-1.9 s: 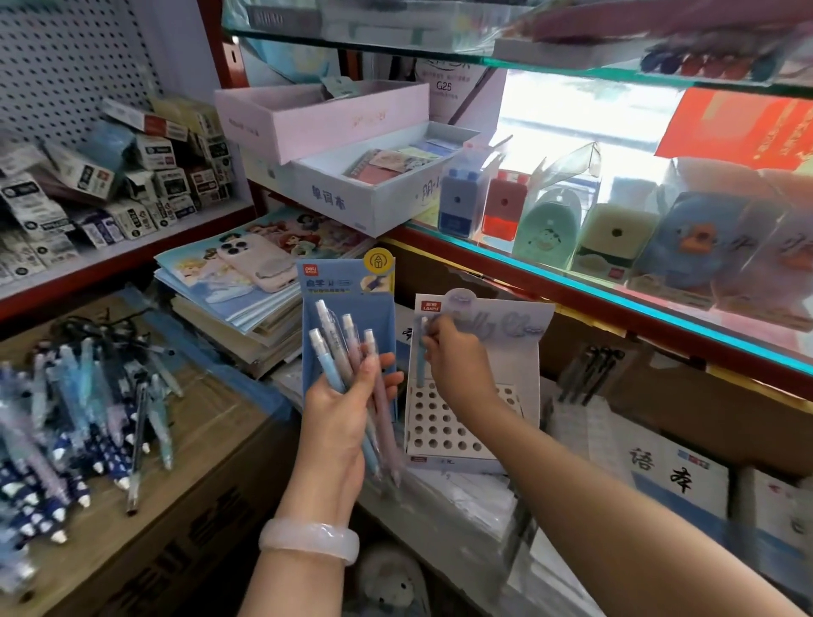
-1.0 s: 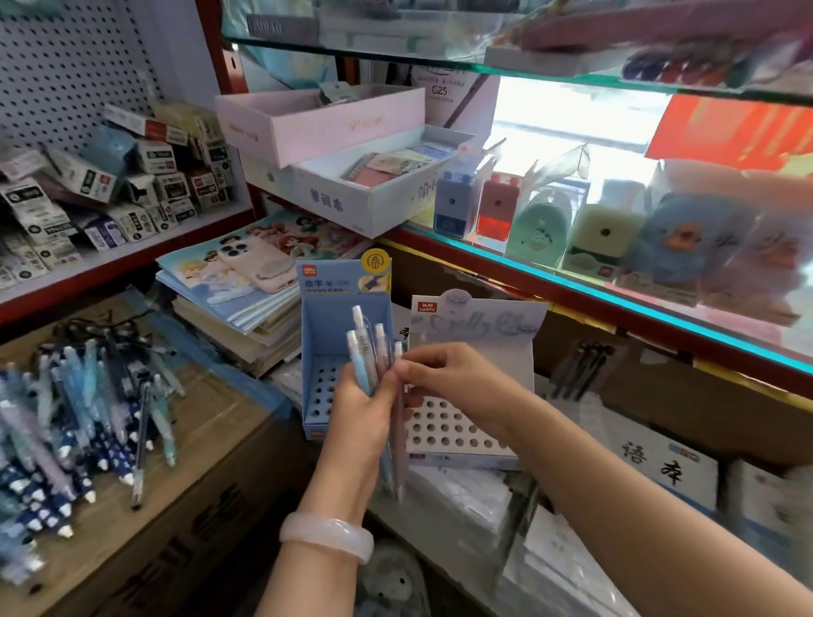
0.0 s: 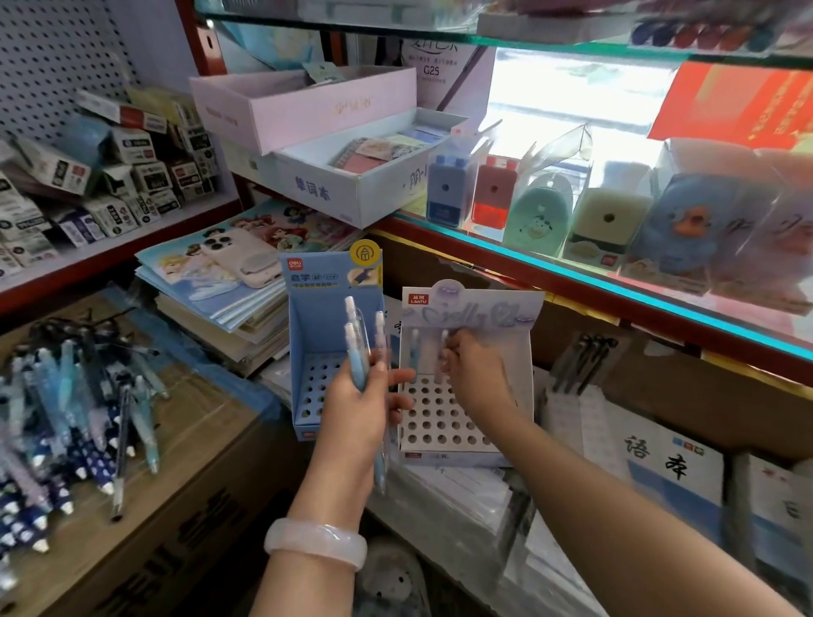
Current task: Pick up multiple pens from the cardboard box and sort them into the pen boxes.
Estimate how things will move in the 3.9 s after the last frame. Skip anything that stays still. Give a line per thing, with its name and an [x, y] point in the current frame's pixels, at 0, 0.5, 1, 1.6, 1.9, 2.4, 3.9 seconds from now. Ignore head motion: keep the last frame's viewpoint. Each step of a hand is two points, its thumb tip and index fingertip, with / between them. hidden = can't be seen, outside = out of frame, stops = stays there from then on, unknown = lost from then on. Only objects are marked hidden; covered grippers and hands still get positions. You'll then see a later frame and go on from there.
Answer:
pale lilac gel pen: [384, 369] [412, 368] [475, 344] [455, 355] stops
translucent white gel pen: [362, 352] [392, 359] [381, 357] [388, 345] [404, 349] [469, 325] hidden
light blue gel pen: [365, 397] [390, 405] [377, 404] [384, 398] [397, 403] [411, 414] [422, 376]
left hand: [383, 351]/[392, 346] [415, 361]/[425, 354] [395, 358]/[410, 364] [405, 342]/[419, 340] [416, 358]/[426, 348] [432, 367]/[442, 373] [424, 388]/[419, 374]
right hand: [448, 344]/[446, 341] [414, 341]/[405, 354] [487, 327]/[481, 329] [461, 355]/[457, 346] [459, 351]/[454, 362] [484, 293]/[484, 293] [437, 342]/[428, 347]

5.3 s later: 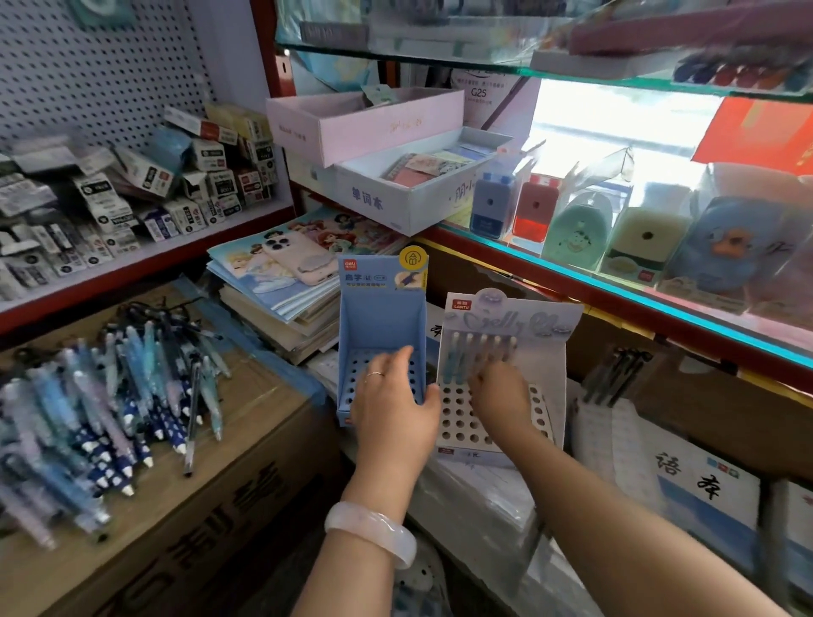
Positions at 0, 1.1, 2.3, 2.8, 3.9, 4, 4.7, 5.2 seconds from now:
black gel pen: hidden hidden [166, 439] [136, 443] [669, 340] [703, 373] [675, 391] [666, 375]
black gel pen: hidden hidden hidden hidden [523, 443] [550, 456] [565, 449] [554, 446]
navy dotted pen: hidden hidden outside outside [490, 333] [519, 346] [545, 349] [535, 360]
pink gel pen: hidden hidden hidden hidden [500, 451] [528, 456] [547, 445] [540, 441]
translucent white gel pen: hidden hidden hidden outside [483, 396] [518, 413] [538, 402] [531, 405]
black pen with barcode label: hidden hidden hidden outside [479, 459] [506, 469] [525, 454] [520, 452]
left hand: [430, 373]/[404, 333] outside outside outside [516, 374]/[532, 404] [542, 394]/[564, 424] [567, 395]/[576, 401] [558, 399]/[568, 408]
right hand: [483, 377]/[474, 384] [68, 419]/[93, 438] [126, 400]/[147, 420] [87, 399]/[87, 417] [656, 304]/[672, 299] [706, 335]/[710, 330] [669, 378]/[667, 380] [665, 367]/[662, 367]

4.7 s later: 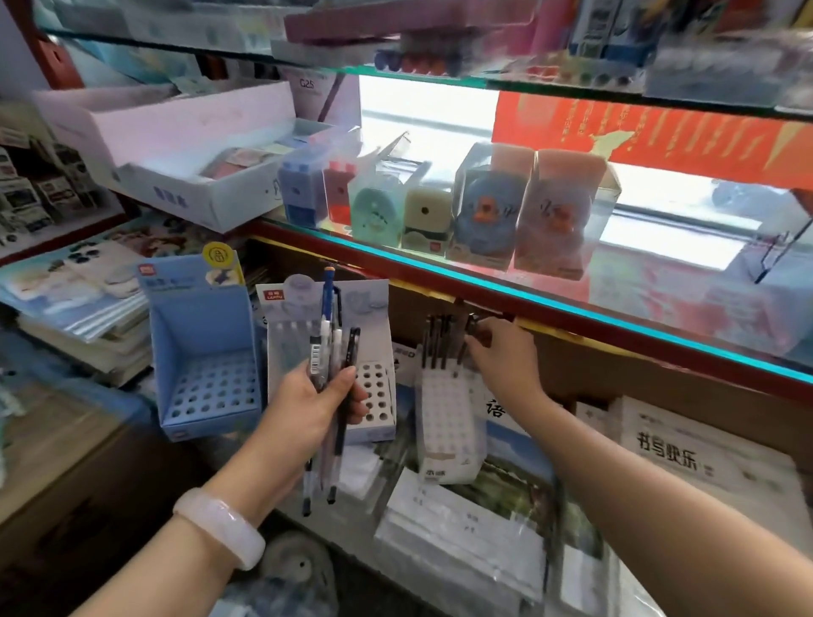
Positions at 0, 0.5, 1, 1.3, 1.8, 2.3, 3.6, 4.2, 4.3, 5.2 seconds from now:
black gel pen: [465, 343] [461, 331] [455, 342] [456, 353] [450, 350] [442, 349] hidden hidden hidden hidden
black gel pen: [344, 413] [348, 412] [357, 412] [332, 417] [318, 432] [276, 449] [428, 345] [417, 354] stops
navy dotted pen: [325, 324] [330, 336] [339, 338] [309, 342] [294, 351] [244, 372] [285, 354] [307, 353] stops
pink gel pen: [333, 413] [339, 411] [348, 411] [323, 417] [308, 431] [267, 452] [306, 427] stops
translucent white gel pen: [323, 375] [329, 379] [340, 380] [310, 387] [298, 398] [252, 420] [296, 394] [304, 399] [301, 402] [291, 406]
black pen with barcode label: [311, 426] [318, 425] [330, 425] [304, 433] [289, 447] [247, 474] [291, 442] [288, 452] [285, 455] [284, 458]
left hand: [350, 364]/[359, 368] [354, 369]/[364, 375] [362, 371]/[372, 382] [336, 376]/[345, 380] [324, 386]/[334, 391] [283, 406]/[294, 413] [310, 380]/[320, 386] [326, 387]/[337, 388] [325, 389]/[338, 393] [315, 394]/[328, 383]
right hand: [465, 333]/[464, 335] [464, 324]/[464, 324] [454, 336]/[460, 345] [455, 344]/[464, 358] [448, 335]/[459, 342] [442, 319]/[449, 308] [436, 329]/[438, 330] [418, 336]/[432, 352] [397, 320]/[406, 334] [445, 315]/[448, 316]

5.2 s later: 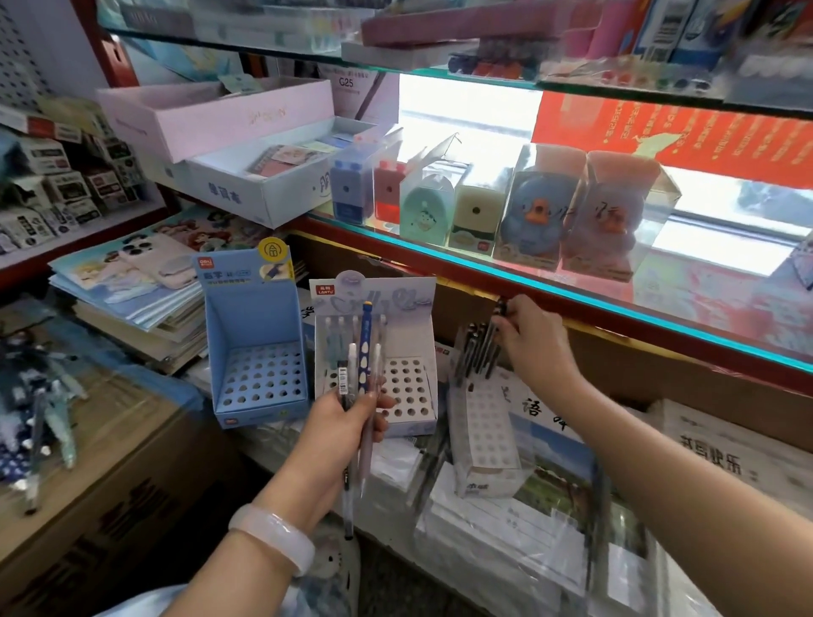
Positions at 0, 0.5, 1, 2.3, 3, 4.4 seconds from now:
navy dotted pen: [365, 352] [371, 353] [363, 348] [230, 323] [223, 323] [223, 323]
pink gel pen: [370, 417] [377, 413] [360, 409] [97, 353] [118, 369] [347, 335]
translucent white gel pen: [351, 398] [354, 397] [345, 395] [105, 361] [120, 366] [229, 364]
black pen with barcode label: [346, 448] [347, 445] [332, 449] [79, 403] [102, 412] [203, 429]
left hand: [373, 387]/[387, 377] [379, 383]/[389, 378] [369, 385]/[379, 378] [124, 347]/[133, 334] [143, 349]/[147, 336] [223, 363]/[232, 357]
right hand: [494, 314]/[496, 316] [479, 346]/[484, 353] [392, 315]/[390, 315] [222, 306]/[235, 308] [162, 324]/[156, 331] [354, 315]/[357, 313]

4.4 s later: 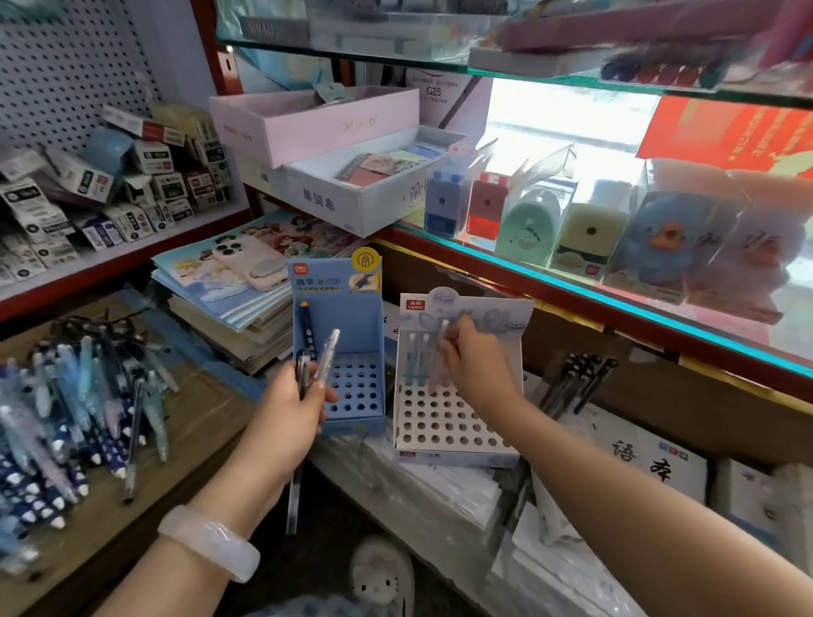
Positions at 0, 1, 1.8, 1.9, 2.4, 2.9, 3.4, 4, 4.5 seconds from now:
pink gel pen: [438, 355] hidden [436, 373] stops
translucent white gel pen: [321, 375] [390, 362] [484, 348] [482, 347] [478, 360] [484, 362] [491, 365] stops
black pen with barcode label: [297, 443] [341, 443] [335, 425] [335, 427] [349, 419] [418, 412] [630, 360] [603, 384] [588, 390]
left hand: [318, 375]/[328, 370] [381, 377]/[394, 375] [345, 356]/[362, 363] [336, 367]/[358, 371] [362, 388]/[371, 359] [438, 385]/[435, 376] [498, 416]/[491, 358] [460, 448]/[460, 392] [443, 448]/[442, 389]
right hand: [442, 334]/[444, 331] [401, 334]/[390, 337] [486, 325]/[486, 316] [485, 327]/[486, 316] [491, 369]/[482, 368] [440, 333]/[438, 352] [657, 310]/[659, 314] [609, 357]/[614, 362] [592, 397]/[593, 400]

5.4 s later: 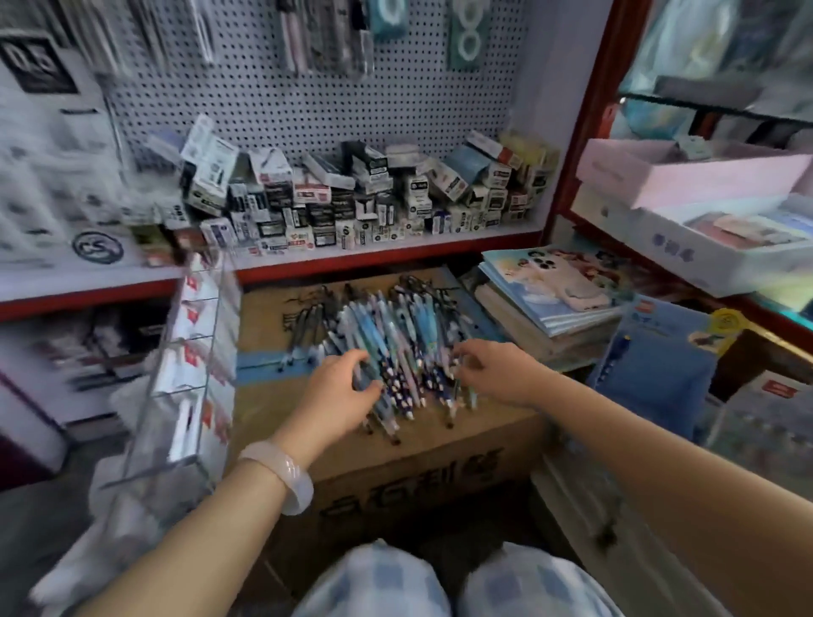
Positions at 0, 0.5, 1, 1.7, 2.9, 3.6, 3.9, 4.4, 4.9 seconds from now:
bunch of pastel pens: hidden [335, 369] [331, 381] [319, 375] [636, 382] [710, 425] [679, 446] [675, 446] [679, 458]
light blue gel pen: hidden hidden hidden hidden [714, 332] outside [762, 445] [718, 452] hidden
left hand: [384, 373]/[374, 344] [364, 363]/[333, 373] [343, 370]/[335, 371] [332, 357]/[330, 361] [673, 352]/[682, 359] [742, 406]/[736, 408] [698, 426]/[708, 433] [697, 424]/[705, 425] [705, 432]/[714, 431]
right hand: [449, 362]/[447, 349] [393, 352]/[389, 342] [430, 350]/[423, 344] [435, 350]/[427, 344] [761, 298]/[734, 314] outside [771, 440]/[766, 441] [734, 450]/[721, 456] [732, 405]/[706, 413]

